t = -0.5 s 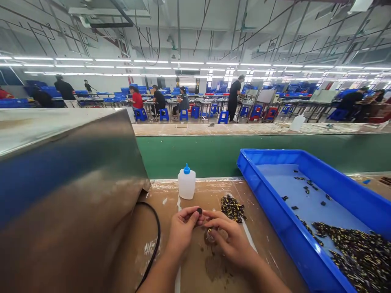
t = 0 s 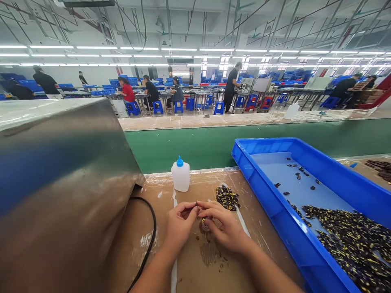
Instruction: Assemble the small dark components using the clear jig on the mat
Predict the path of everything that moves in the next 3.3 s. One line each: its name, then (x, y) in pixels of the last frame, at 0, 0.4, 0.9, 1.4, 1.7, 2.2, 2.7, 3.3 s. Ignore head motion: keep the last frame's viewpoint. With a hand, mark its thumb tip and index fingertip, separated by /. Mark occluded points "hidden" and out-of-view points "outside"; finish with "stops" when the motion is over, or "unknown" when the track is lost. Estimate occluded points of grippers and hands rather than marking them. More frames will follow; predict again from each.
small dark plastic shell: (197, 204) (193, 201) (190, 199) (189, 199) (189, 199) (189, 199) (189, 199) (194, 206)
small black and gold component: hidden (211, 209) (209, 216) (205, 221) (204, 221) (204, 219) (208, 216) (210, 212)
left hand: (199, 208)/(198, 205) (195, 205)/(193, 204) (192, 202)/(190, 201) (190, 203)/(189, 200) (190, 202)/(189, 200) (190, 202)/(189, 200) (190, 202)/(189, 201) (194, 209)/(192, 209)
right hand: (207, 220)/(199, 219) (216, 210)/(207, 207) (214, 216)/(207, 215) (211, 219)/(205, 222) (210, 219)/(204, 221) (211, 218)/(206, 219) (212, 215)/(208, 216) (212, 213)/(210, 211)

